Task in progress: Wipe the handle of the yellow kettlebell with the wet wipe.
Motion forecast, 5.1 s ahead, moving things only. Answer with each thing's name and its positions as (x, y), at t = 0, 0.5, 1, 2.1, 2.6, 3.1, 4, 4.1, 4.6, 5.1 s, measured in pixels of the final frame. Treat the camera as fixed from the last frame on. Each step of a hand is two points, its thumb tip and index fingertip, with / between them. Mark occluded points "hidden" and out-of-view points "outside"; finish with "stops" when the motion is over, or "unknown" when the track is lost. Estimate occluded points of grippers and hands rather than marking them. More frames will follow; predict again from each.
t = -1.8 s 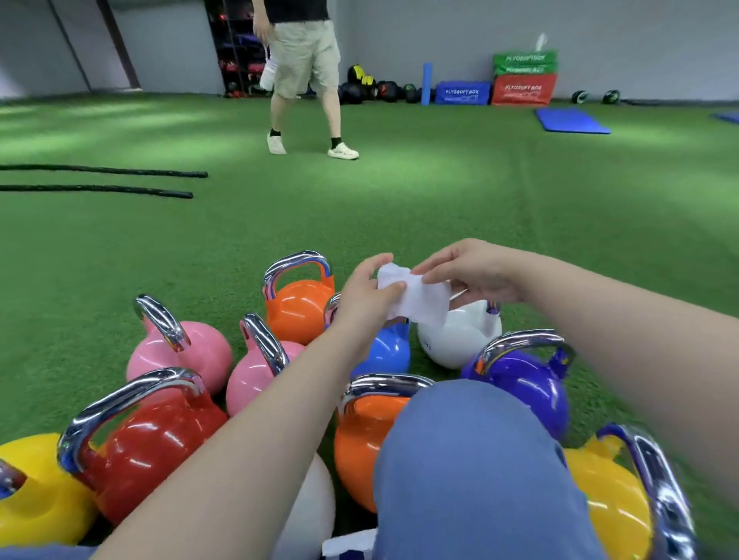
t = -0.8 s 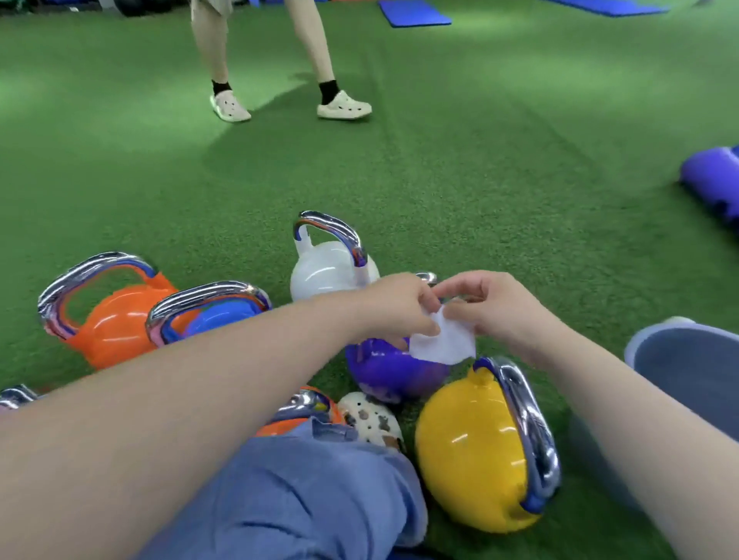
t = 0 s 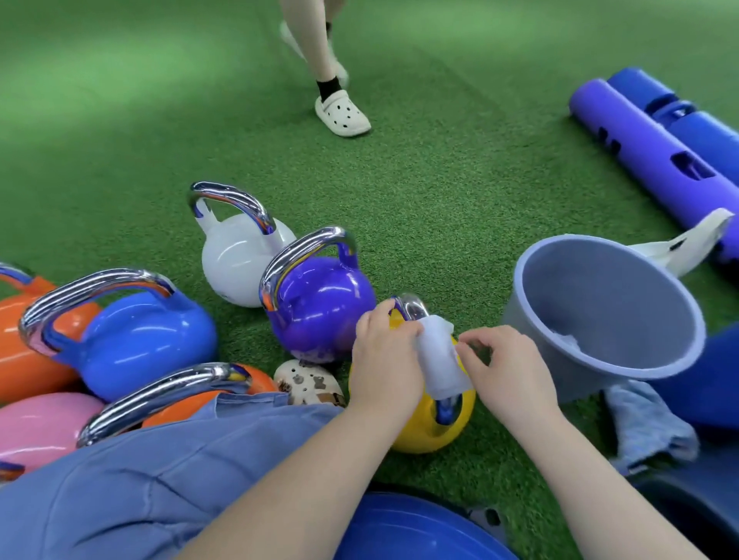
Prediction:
white wet wipe: (440, 357) (423, 334) (438, 371) (447, 395) (448, 388) (440, 419) stops
left hand: (408, 341)/(421, 316) (428, 326)/(428, 348) (454, 380)/(453, 377) (445, 409)/(441, 425) (427, 404)/(436, 412) (425, 427)/(436, 415) (431, 431)/(439, 422) (431, 433)/(443, 421) (435, 425)/(456, 404) (425, 432)/(440, 407)
right hand: (460, 342)/(453, 341) (421, 311)/(421, 336) (437, 351)/(431, 367) (444, 392)/(438, 397) (438, 397)/(438, 395) (427, 426)/(435, 409) (431, 423)/(440, 425) (431, 424)/(439, 416) (430, 417)/(435, 406) (425, 428)/(443, 392)

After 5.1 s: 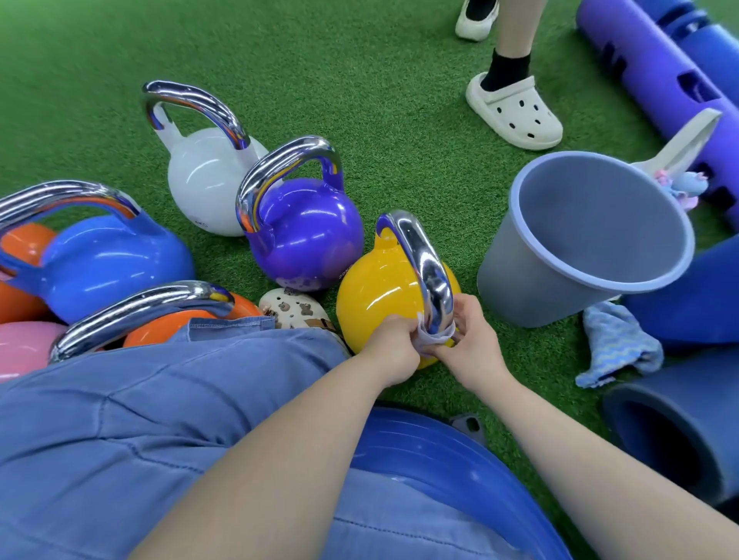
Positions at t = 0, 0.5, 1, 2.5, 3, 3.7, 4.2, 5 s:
white wet wipe: (430, 338) (423, 339) (413, 340) (422, 337) (441, 328) (424, 342) (430, 336) (432, 288)
left hand: (414, 348)/(429, 327) (406, 330)/(404, 315) (389, 341)/(394, 318) (374, 344)/(391, 316) (405, 348)/(420, 308) (388, 355)/(393, 333) (417, 335)/(413, 333) (429, 302)/(422, 273)
right hand: (415, 345)/(434, 311) (405, 332)/(431, 340) (412, 329)/(433, 338) (412, 332)/(430, 315) (406, 341)/(427, 330) (422, 349)/(424, 336) (409, 337)/(415, 341) (424, 272)/(420, 287)

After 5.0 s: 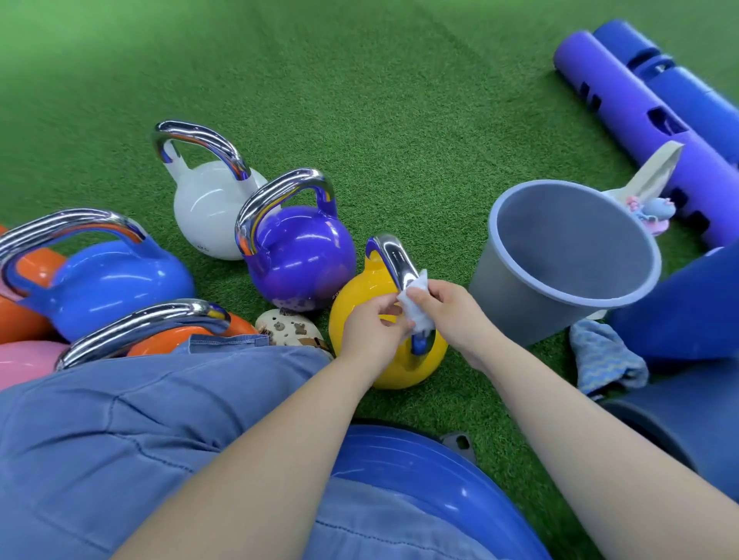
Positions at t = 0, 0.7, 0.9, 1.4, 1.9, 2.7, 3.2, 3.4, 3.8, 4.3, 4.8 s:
white wet wipe: (416, 305) (420, 317) (425, 325) (419, 321) (399, 272) (418, 312) (389, 275) (386, 266) (407, 298) (391, 258) (409, 290)
left hand: (412, 317)/(406, 291) (399, 321)/(415, 306) (401, 322)/(416, 305) (410, 324)/(426, 330) (394, 272)/(401, 283) (398, 342)/(414, 333) (364, 302)/(369, 272) (354, 302)/(360, 274) (361, 304)/(369, 278) (371, 299)/(379, 268) (378, 310)/(388, 297)
right hand: (408, 290)/(404, 304) (434, 321)/(438, 303) (442, 352)/(444, 324) (413, 305)/(420, 318) (382, 241)/(386, 254) (407, 312)/(425, 305) (369, 246)/(381, 266) (368, 229)/(381, 248) (391, 289)/(416, 293) (369, 240)/(382, 260) (392, 294)/(408, 292)

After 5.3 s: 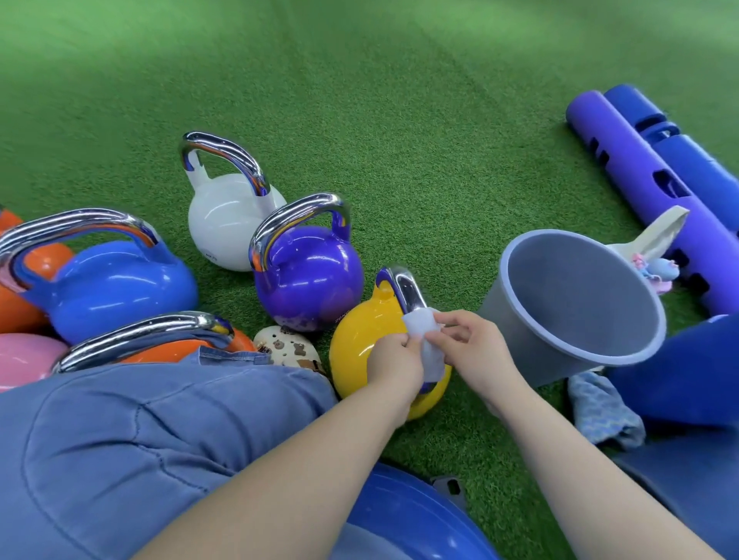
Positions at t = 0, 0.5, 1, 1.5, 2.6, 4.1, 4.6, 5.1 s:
white wet wipe: (425, 341) (409, 296) (405, 288) (405, 291) (406, 282) (384, 288) (377, 292) (382, 295)
left hand: (417, 334)/(417, 359) (395, 281)/(398, 295) (398, 288)/(402, 300) (353, 201)/(373, 195) (401, 286)/(415, 269) (403, 304)/(395, 297) (387, 310)/(373, 295) (380, 301)/(379, 305)
right hand: (424, 333)/(426, 320) (395, 275)/(414, 283) (390, 269)/(410, 278) (389, 271)/(401, 271) (406, 274)/(389, 270) (393, 252)/(387, 282) (398, 261)/(395, 281) (397, 296)/(394, 297)

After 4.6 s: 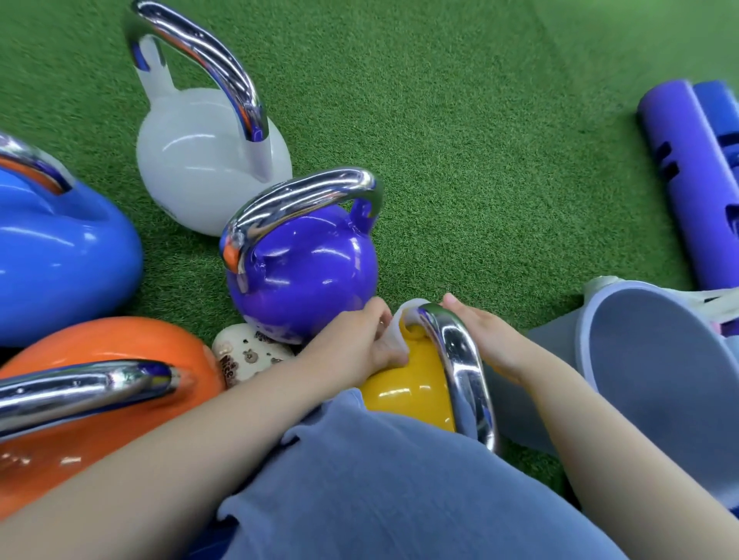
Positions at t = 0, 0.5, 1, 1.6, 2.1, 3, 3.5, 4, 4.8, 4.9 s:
white wet wipe: (400, 324) (405, 331) (412, 320) (460, 323) (416, 320) (406, 321) (440, 326) (428, 309) (438, 281) (384, 245)
left hand: (410, 358)/(392, 328) (400, 338)/(398, 343) (434, 338)/(400, 317) (445, 328)/(465, 310) (397, 337)/(417, 284) (374, 332)/(409, 326) (405, 320)/(421, 312) (415, 316)/(402, 321) (410, 289)/(381, 307) (365, 241)/(351, 265)
right hand: (440, 292)/(423, 307) (427, 340)/(420, 337) (421, 343)/(411, 315) (482, 353)/(448, 346) (428, 300)/(424, 325) (385, 340)/(392, 322) (427, 326)/(422, 318) (408, 330)/(428, 330) (426, 319)/(473, 313) (378, 301)/(398, 293)

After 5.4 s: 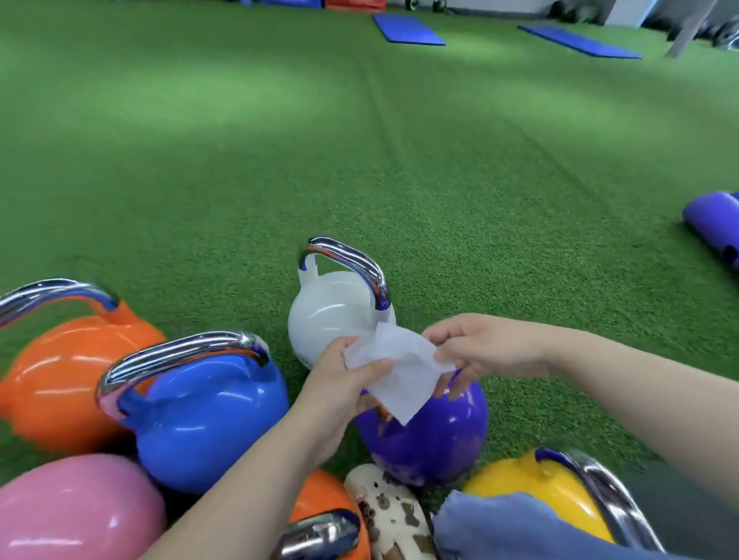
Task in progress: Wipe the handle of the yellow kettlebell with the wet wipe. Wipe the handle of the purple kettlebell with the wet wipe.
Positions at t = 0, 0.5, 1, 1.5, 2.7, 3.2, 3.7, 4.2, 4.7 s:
white wet wipe: (400, 367) (406, 363) (415, 377) (417, 394) (384, 409) (394, 398) (378, 417) (382, 407) (415, 372)
left hand: (391, 357)/(385, 343) (400, 382)/(393, 335) (377, 376)/(383, 364) (401, 392)/(406, 378) (390, 436)/(388, 410) (392, 431)/(395, 397) (404, 421)/(371, 422) (374, 431)/(383, 399) (423, 365)/(398, 378)
right hand: (434, 365)/(415, 376) (425, 342)/(421, 328) (409, 334)/(401, 317) (392, 381)/(395, 366) (399, 446)/(377, 409) (408, 444)/(383, 407) (401, 415)/(390, 403) (388, 429)/(386, 390) (422, 385)/(406, 358)

